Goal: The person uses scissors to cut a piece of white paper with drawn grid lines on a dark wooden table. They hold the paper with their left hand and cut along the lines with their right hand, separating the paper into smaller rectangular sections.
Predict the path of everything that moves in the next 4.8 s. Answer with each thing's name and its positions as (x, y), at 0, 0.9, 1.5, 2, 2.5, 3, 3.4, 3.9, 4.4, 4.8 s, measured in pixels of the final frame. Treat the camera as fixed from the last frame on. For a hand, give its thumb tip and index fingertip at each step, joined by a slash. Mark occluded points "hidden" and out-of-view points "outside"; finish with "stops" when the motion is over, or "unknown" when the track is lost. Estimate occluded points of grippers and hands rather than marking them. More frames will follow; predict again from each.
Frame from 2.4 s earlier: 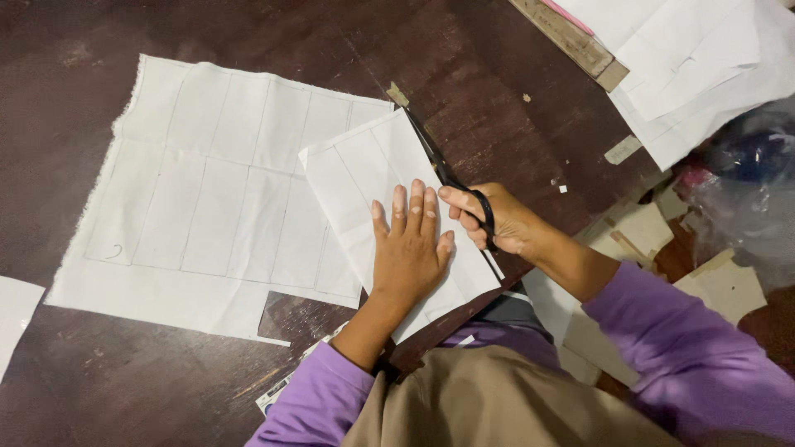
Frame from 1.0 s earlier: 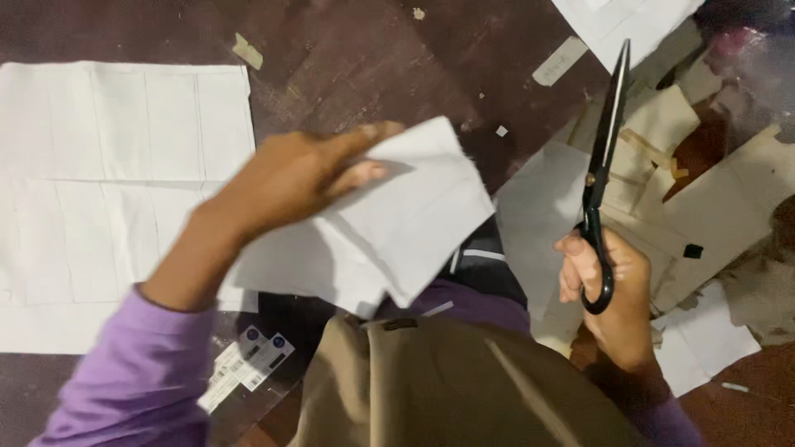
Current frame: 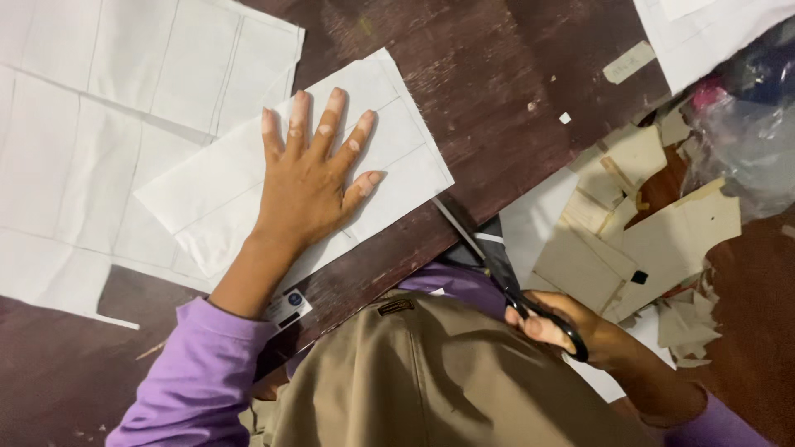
black scissors: (499, 276) (490, 257) (483, 245) (480, 239) (469, 172) (465, 163) (464, 165) (457, 154) (449, 137) (439, 126)
small lined white paper sheet: (298, 180) (293, 183) (295, 176) (297, 174) (275, 124) stops
left hand: (380, 176)/(371, 116) (386, 184)/(367, 127) (383, 180)/(367, 119) (386, 177)/(368, 115) (367, 119)/(348, 55) (362, 113)/(340, 51) stops
right hand: (525, 328)/(510, 328) (503, 300)/(495, 310) (494, 284)/(489, 304) (485, 279)/(488, 299) (472, 194)/(472, 226) (472, 189)/(474, 221) (465, 194)/(472, 222) (457, 181)/(466, 213) (448, 163)/(456, 198) (438, 153)/(450, 187)

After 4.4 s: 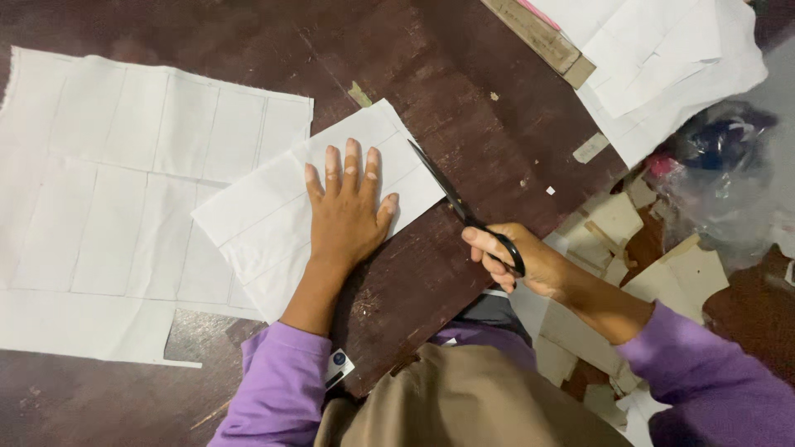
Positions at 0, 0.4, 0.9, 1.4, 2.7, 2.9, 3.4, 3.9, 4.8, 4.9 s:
black scissors: (465, 211) (456, 204) (451, 194) (450, 195) (435, 172) (436, 172) (433, 166) (435, 169) (489, 228) (491, 233)
small lined white paper sheet: (322, 207) (321, 207) (322, 206) (323, 206) (323, 205) (323, 206) (323, 205) (323, 208) (325, 203) (320, 178)
left hand: (395, 196)/(374, 151) (395, 196)/(373, 152) (394, 195)/(373, 152) (394, 196)/(374, 152) (394, 197)/(374, 152) (394, 197)/(374, 153) (395, 197)/(375, 153) (395, 197)/(375, 153) (261, 196)/(250, 177) (261, 170)/(244, 150)
right hand: (466, 232)/(474, 260) (458, 224)/(468, 251) (449, 211)/(459, 238) (446, 212)/(459, 235) (426, 185)/(440, 212) (425, 188)/(442, 211) (423, 179)/(440, 205) (427, 184)/(444, 205) (491, 258)/(487, 278) (495, 271)/(492, 286)

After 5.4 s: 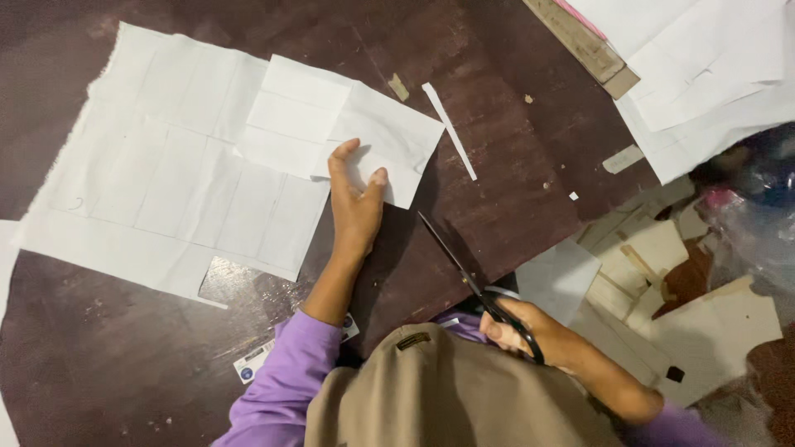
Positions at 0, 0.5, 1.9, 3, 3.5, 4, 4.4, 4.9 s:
black scissors: (475, 287) (432, 251) (415, 243) stops
small lined white paper sheet: (345, 128) (327, 134) (313, 138) (315, 137) (324, 147) (363, 151) stops
left hand: (377, 174)/(355, 142) (346, 183)/(307, 128) (345, 189)/(300, 127) (349, 190)/(296, 125) (347, 188)/(302, 126) (366, 203)/(309, 127) stops
right hand: (485, 325)/(490, 334) (446, 288)/(445, 299) (429, 282)/(423, 287) (426, 287)/(437, 297) (433, 292)/(437, 298) (434, 290)/(428, 296) (432, 288)/(434, 298) (425, 287)/(434, 301)

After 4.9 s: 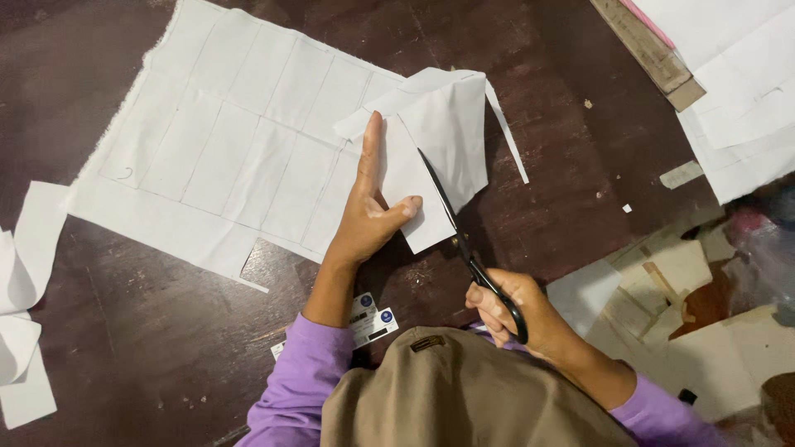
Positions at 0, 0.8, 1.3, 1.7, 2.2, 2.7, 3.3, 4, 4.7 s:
black scissors: (465, 246) (465, 250) (463, 248) (462, 248) (458, 255) (453, 242) (449, 240) (448, 240) (452, 224)
small lined white paper sheet: (422, 149) (430, 166) (422, 166) (420, 162) (403, 144) (425, 165) (421, 167) (413, 159) (432, 173)
left hand: (419, 201)/(371, 119) (421, 203)/(374, 123) (420, 203)/(375, 121) (415, 193)/(376, 124) (395, 187)/(362, 117) (420, 195)/(375, 122) (417, 197)/(371, 124) (413, 195)/(370, 122) (434, 206)/(389, 131)
right hand: (468, 291)/(475, 307) (471, 298)/(461, 299) (464, 295)/(466, 302) (464, 294)/(470, 306) (473, 308)/(464, 307) (468, 300)/(455, 300) (454, 296)/(455, 300) (451, 290)/(461, 303) (457, 285)/(448, 284)

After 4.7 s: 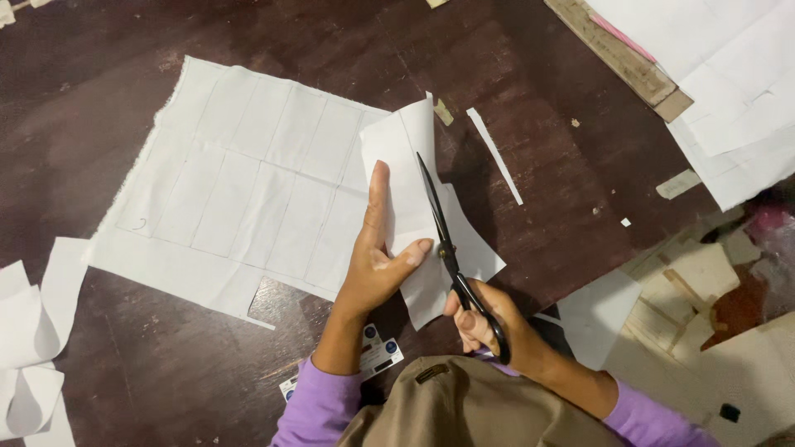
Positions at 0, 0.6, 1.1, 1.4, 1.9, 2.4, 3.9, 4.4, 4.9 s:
black scissors: (448, 255) (449, 254) (451, 254) (450, 254) (460, 244) (459, 242) (464, 239) (476, 225) (514, 223)
small lined white paper sheet: (422, 209) (420, 208) (418, 211) (418, 211) (437, 212) (438, 216) (468, 226) (431, 212) (431, 212)
rectangular white paper strip: hidden hidden hidden hidden hidden hidden (416, 217) (274, 219) (24, 341)
left hand: (427, 241)/(379, 172) (428, 242)/(378, 173) (428, 241)/(377, 173) (428, 241)/(377, 172) (442, 253)/(396, 179) (442, 254)/(398, 180) (445, 263)/(410, 187) (330, 259)/(273, 193) (14, 296)/outside
right hand: (456, 317)/(449, 314) (453, 313)/(452, 314) (447, 305)/(456, 315) (447, 306)/(457, 319) (461, 297)/(456, 303) (453, 295)/(458, 305) (457, 289)/(468, 300) (481, 265)/(478, 282) (518, 260)/(508, 276)

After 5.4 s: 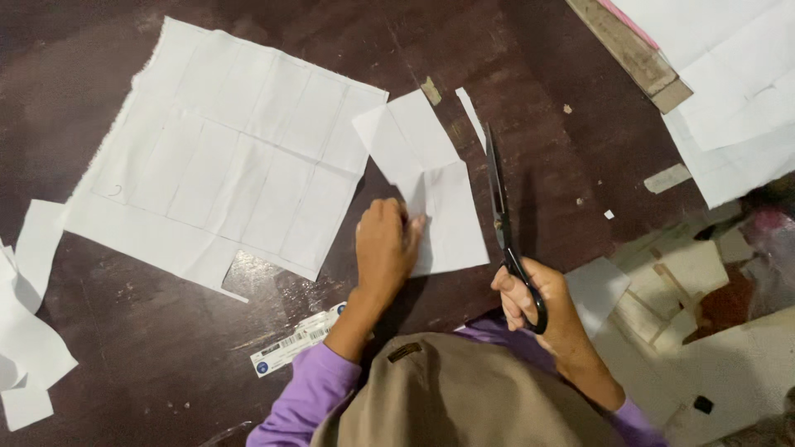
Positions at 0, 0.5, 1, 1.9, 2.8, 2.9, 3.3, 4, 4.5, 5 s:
black scissors: (503, 230) (494, 274) (476, 265) (475, 251) (472, 251) (473, 251) (475, 254) (475, 255) (483, 252) (482, 250)
small lined white paper sheet: (426, 183) (412, 106) (379, 124) (399, 123) (397, 127) (397, 127) (398, 124) (408, 132) (439, 154) (437, 152)
left hand: (424, 222)/(402, 220) (396, 121)/(369, 72) (394, 159)/(355, 89) (407, 162)/(359, 90) (406, 163)/(365, 93) (406, 163)/(366, 95) (409, 170)/(368, 94) (411, 178)/(372, 99) (438, 204)/(396, 105) (437, 204)/(395, 106)
right hand: (498, 276)/(495, 287) (508, 347)/(488, 327) (494, 338)/(472, 314) (486, 327)/(469, 300) (483, 329)/(471, 303) (486, 328)/(471, 305) (481, 329)/(477, 315) (481, 319)/(480, 316) (491, 328)/(480, 310) (493, 325)/(480, 314)

